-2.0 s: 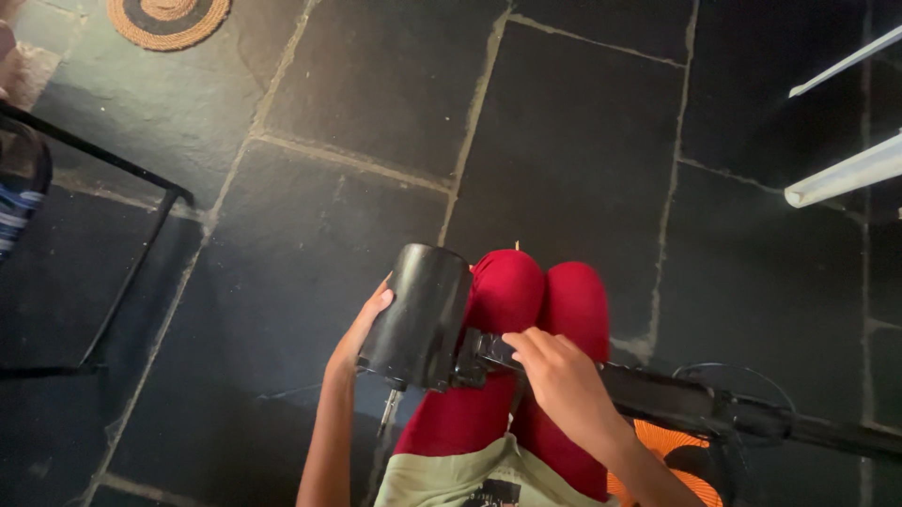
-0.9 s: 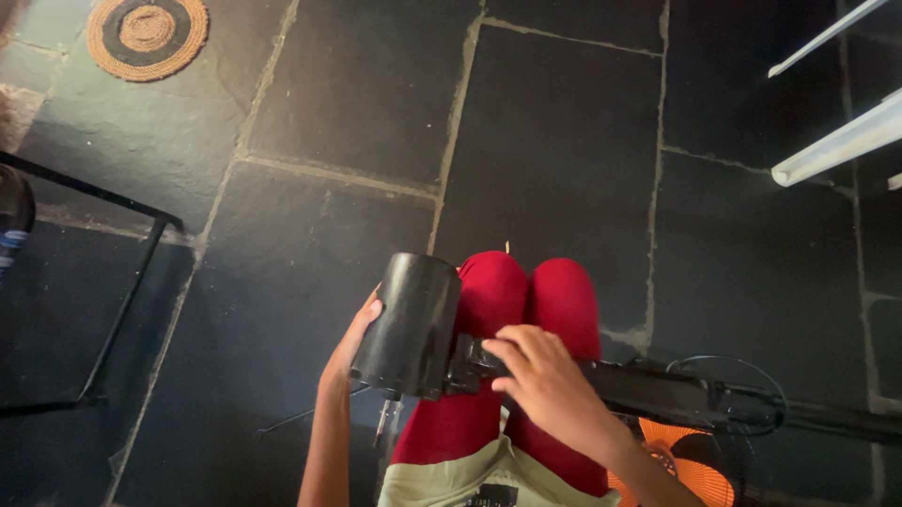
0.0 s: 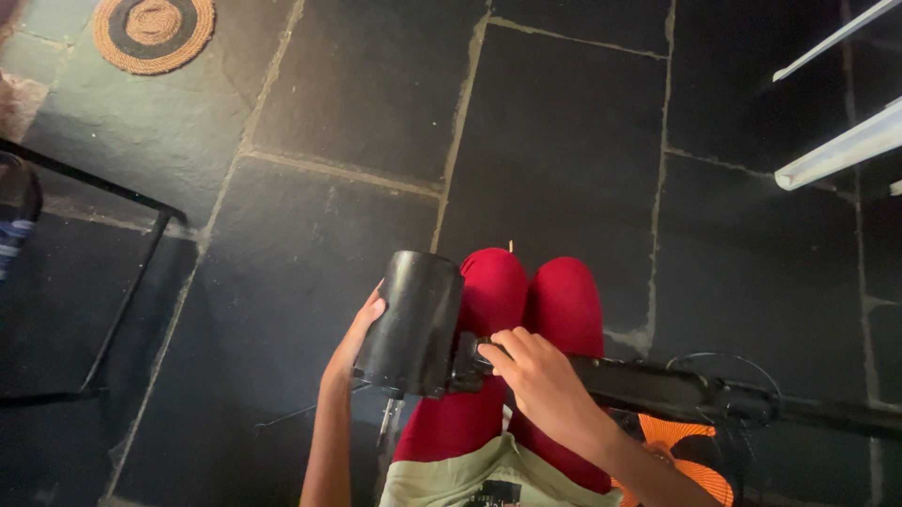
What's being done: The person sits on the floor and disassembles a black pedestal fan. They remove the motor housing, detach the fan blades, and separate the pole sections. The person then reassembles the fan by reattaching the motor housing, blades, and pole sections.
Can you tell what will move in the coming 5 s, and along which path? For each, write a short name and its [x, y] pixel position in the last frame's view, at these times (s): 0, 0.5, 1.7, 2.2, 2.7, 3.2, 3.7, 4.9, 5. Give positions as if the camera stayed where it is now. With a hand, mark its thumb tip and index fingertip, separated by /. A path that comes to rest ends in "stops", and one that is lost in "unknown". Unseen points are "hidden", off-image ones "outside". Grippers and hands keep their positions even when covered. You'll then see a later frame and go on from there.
black pedestal fan body with motor and pole: [609, 382] [605, 379] [596, 385] [600, 375] [599, 390] [597, 380] [588, 383] [599, 384] [599, 385]
right hand: [497, 370]/[483, 348] [489, 359]/[497, 344] [480, 360]/[495, 355] [486, 341]/[497, 347] [481, 364]/[468, 347] [471, 357]/[481, 341] [480, 371]/[500, 345] [520, 394]/[528, 338] [523, 396]/[529, 341]

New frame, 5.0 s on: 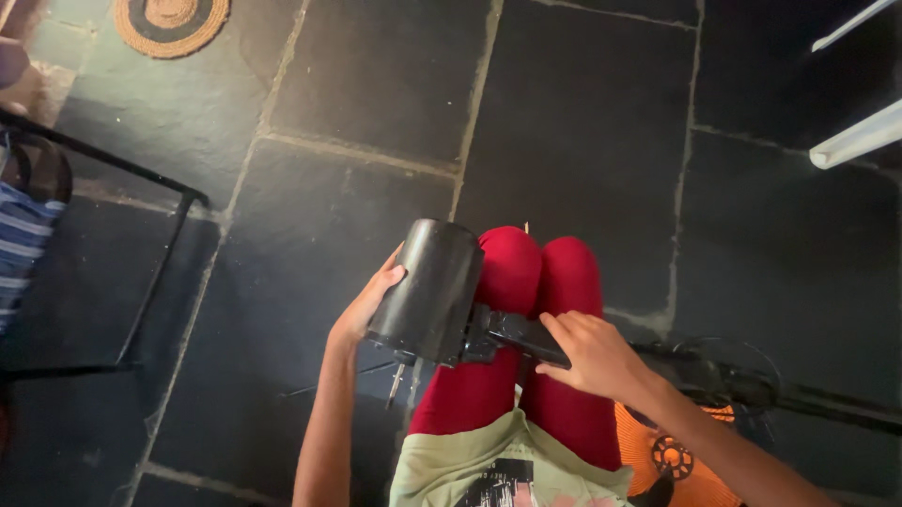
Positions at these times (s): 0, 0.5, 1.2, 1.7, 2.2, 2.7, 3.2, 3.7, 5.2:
black pedestal fan body with motor and pole: [617, 365] [614, 359] [610, 358] [620, 368] [612, 372] [614, 378] [599, 355] [596, 351] [599, 336]
left hand: [400, 270]/[409, 243] [396, 271]/[403, 247] [389, 281]/[397, 262] [392, 282]/[399, 263] [396, 284]/[402, 262] [396, 282]/[401, 261] [389, 278]/[399, 260] [330, 268]/[356, 247] [433, 261]/[428, 244]
right hand: [540, 374]/[547, 320] [532, 368]/[546, 316] [529, 370]/[542, 318] [509, 365]/[493, 316] [508, 346]/[492, 327] [502, 339]/[506, 328] [522, 367]/[523, 302] [529, 374]/[541, 309] [534, 345]/[537, 284]

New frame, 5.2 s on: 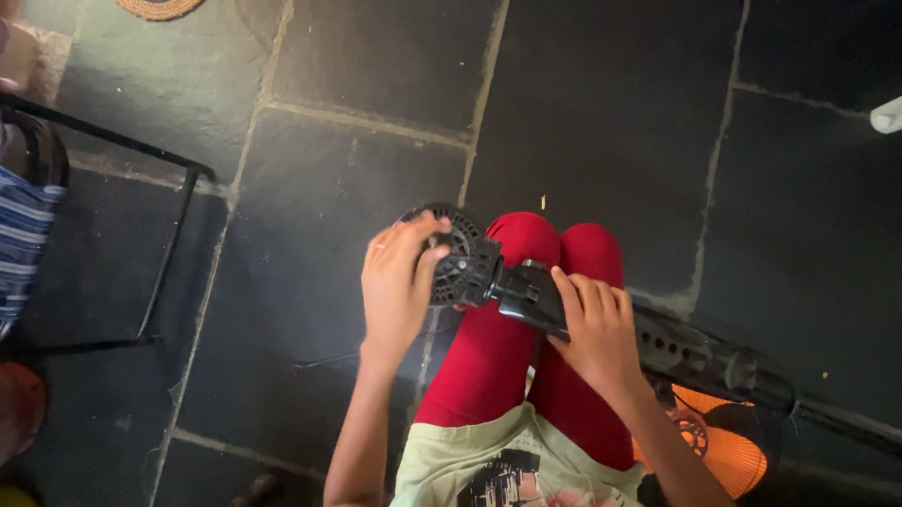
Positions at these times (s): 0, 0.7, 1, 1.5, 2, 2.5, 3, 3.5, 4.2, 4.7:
black pedestal fan body with motor and pole: [620, 330] [619, 325] [630, 328] [618, 338] [617, 343] [615, 337] [604, 289] [624, 290] [620, 312] [618, 328]
left hand: [443, 246]/[438, 228] [410, 273]/[428, 255] [396, 282]/[432, 268] [411, 306]/[436, 291] [415, 307]/[439, 292] [417, 313]/[445, 297] [438, 347]/[438, 318] [451, 302]/[433, 265] [439, 317]/[399, 277] [434, 283]/[394, 245]
right hand: [551, 333]/[555, 270] [546, 328]/[553, 273] [541, 351]/[557, 280] [482, 385]/[499, 343] [493, 384]/[507, 347] [502, 400]/[534, 274] [535, 211]/[527, 197] [523, 196]/[523, 210] [507, 210]/[501, 227] [516, 225]/[511, 226]

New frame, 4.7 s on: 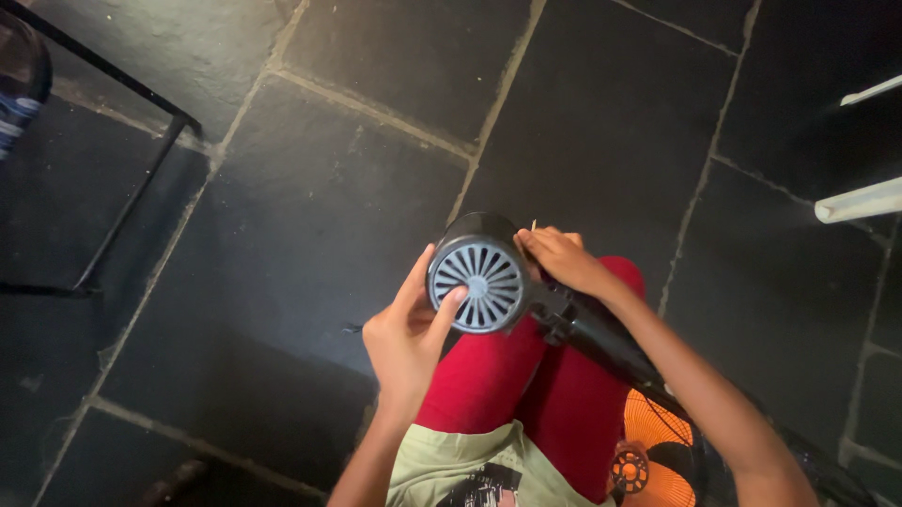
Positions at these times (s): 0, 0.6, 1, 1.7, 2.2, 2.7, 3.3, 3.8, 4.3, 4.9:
black pedestal fan body with motor and pole: [627, 359] [646, 353] [654, 357] [657, 356] [660, 358] [681, 358] [668, 386] [567, 358] [592, 364] [614, 367]
left hand: [462, 288]/[425, 241] [490, 207]/[492, 173] [523, 169]/[522, 146] [469, 214]/[485, 174] [494, 217]/[495, 175] [473, 224]/[474, 177] [411, 226]/[448, 212] [358, 254]/[352, 214] [640, 425]/[688, 381] [664, 417]/[700, 368]
right hand: [529, 239]/[521, 240] [577, 336]/[588, 282] [569, 345]/[598, 286] [571, 334]/[590, 280] [574, 335]/[594, 283] [806, 367]/[790, 342] [817, 478]/[789, 498] [752, 411]/[742, 451] [768, 421]/[759, 430] [705, 404]/[736, 418]

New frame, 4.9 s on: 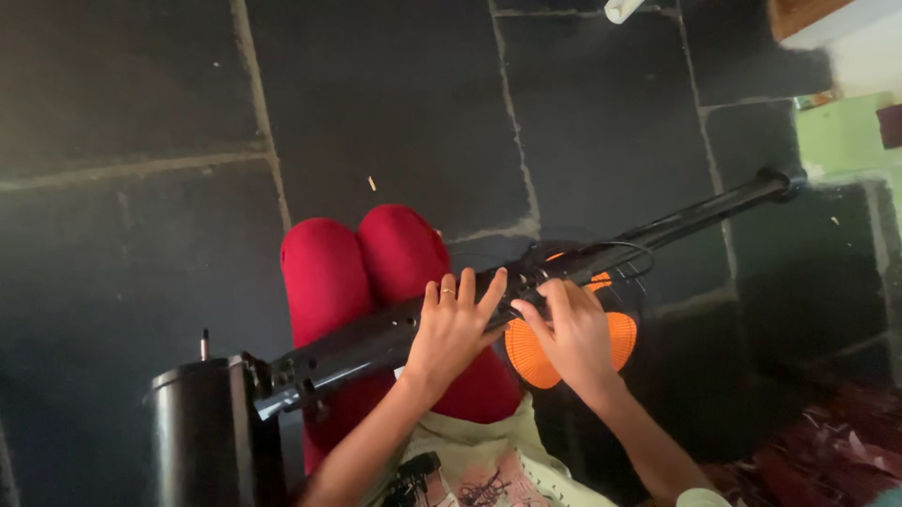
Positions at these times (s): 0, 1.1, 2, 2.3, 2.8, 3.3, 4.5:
right hand: [514, 302]/[542, 295] [525, 309]/[544, 278] [523, 312]/[537, 287] [544, 322]/[527, 304] [519, 309]/[531, 286] [528, 310]/[548, 285] [538, 320]/[526, 301]

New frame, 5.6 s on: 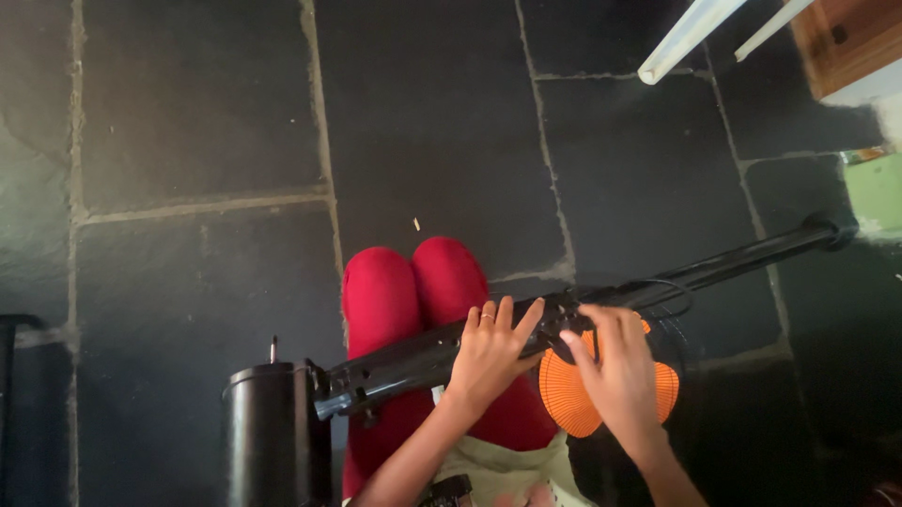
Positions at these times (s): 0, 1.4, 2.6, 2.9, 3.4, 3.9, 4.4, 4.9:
right hand: [567, 336]/[582, 314] [570, 345]/[565, 330] [558, 340]/[577, 327] [579, 348]/[566, 333] [560, 340]/[584, 332] [556, 342]/[577, 324] [585, 352]/[562, 332] [589, 354]/[562, 335]

